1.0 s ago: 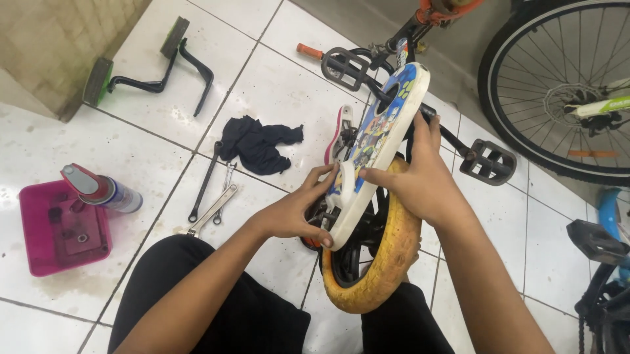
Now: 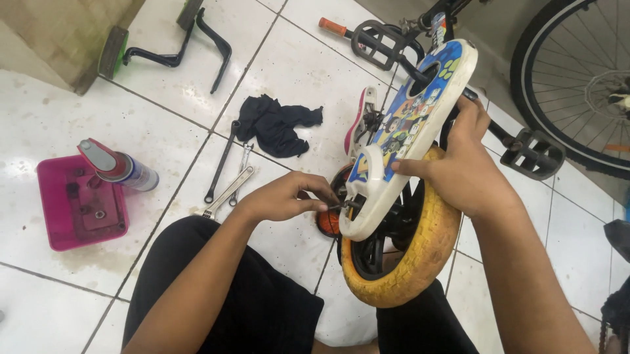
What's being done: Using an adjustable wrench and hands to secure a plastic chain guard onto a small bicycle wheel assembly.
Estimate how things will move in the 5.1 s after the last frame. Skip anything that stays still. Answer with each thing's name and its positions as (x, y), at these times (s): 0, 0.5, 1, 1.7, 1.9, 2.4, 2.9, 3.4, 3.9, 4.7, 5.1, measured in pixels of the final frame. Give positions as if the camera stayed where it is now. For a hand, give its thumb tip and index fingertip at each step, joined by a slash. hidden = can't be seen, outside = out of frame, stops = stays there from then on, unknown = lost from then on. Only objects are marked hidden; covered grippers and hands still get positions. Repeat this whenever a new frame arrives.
left hand: (322, 210)/(334, 206) (334, 208)/(349, 200) (332, 209)/(344, 204) (343, 203)/(346, 207) (343, 203)/(347, 207) (344, 202)/(349, 202) (339, 209)/(339, 204) (344, 212)/(343, 206) (339, 208)/(346, 207) (340, 235)/(349, 208) (349, 229)/(341, 209)
right hand: (401, 166)/(450, 99) (403, 165)/(451, 99) (464, 204)/(451, 179) (416, 230)/(424, 256) (416, 227)/(424, 253) (414, 226)/(421, 250) (416, 227)/(422, 251) (414, 229)/(423, 256) (416, 240)/(419, 242) stops

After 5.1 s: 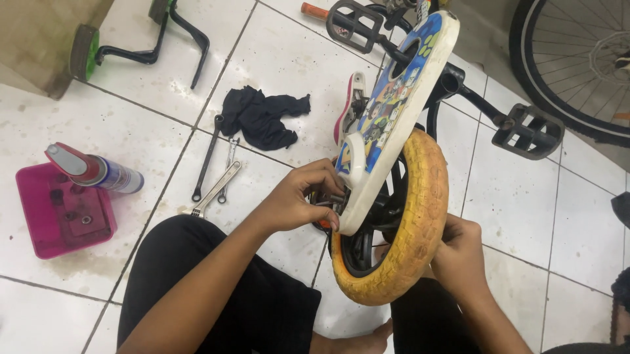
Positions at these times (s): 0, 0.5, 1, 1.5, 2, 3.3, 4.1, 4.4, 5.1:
left hand: (342, 224)/(333, 203) (340, 249)/(353, 152) (332, 204)/(334, 181) (337, 199)/(336, 193) (338, 200)/(333, 190) (333, 207)/(329, 202) (335, 208)/(333, 205) (339, 210)/(328, 195) (344, 206)/(342, 189)
right hand: (417, 230)/(416, 228) (415, 230)/(415, 227) (414, 220)/(419, 235) (409, 221)/(415, 234) (407, 220)/(413, 235) (417, 212)/(420, 234) (417, 214)/(421, 236) (415, 217)/(419, 237) (411, 220)/(417, 241)

